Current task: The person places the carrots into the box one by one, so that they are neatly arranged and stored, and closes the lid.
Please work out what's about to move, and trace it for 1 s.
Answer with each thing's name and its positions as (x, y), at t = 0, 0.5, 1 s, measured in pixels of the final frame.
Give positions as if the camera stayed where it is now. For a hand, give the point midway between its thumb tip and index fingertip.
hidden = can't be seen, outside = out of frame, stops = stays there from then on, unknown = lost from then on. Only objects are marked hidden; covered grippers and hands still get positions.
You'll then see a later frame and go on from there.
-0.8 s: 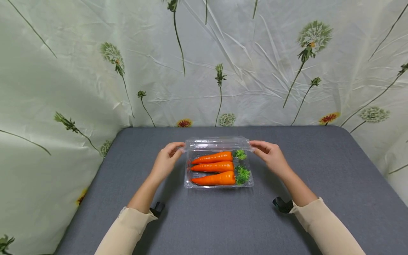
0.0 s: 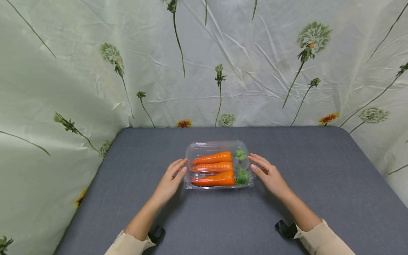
left hand: (185, 165) (186, 172) (187, 176)
right hand: (249, 163) (248, 169) (247, 173)

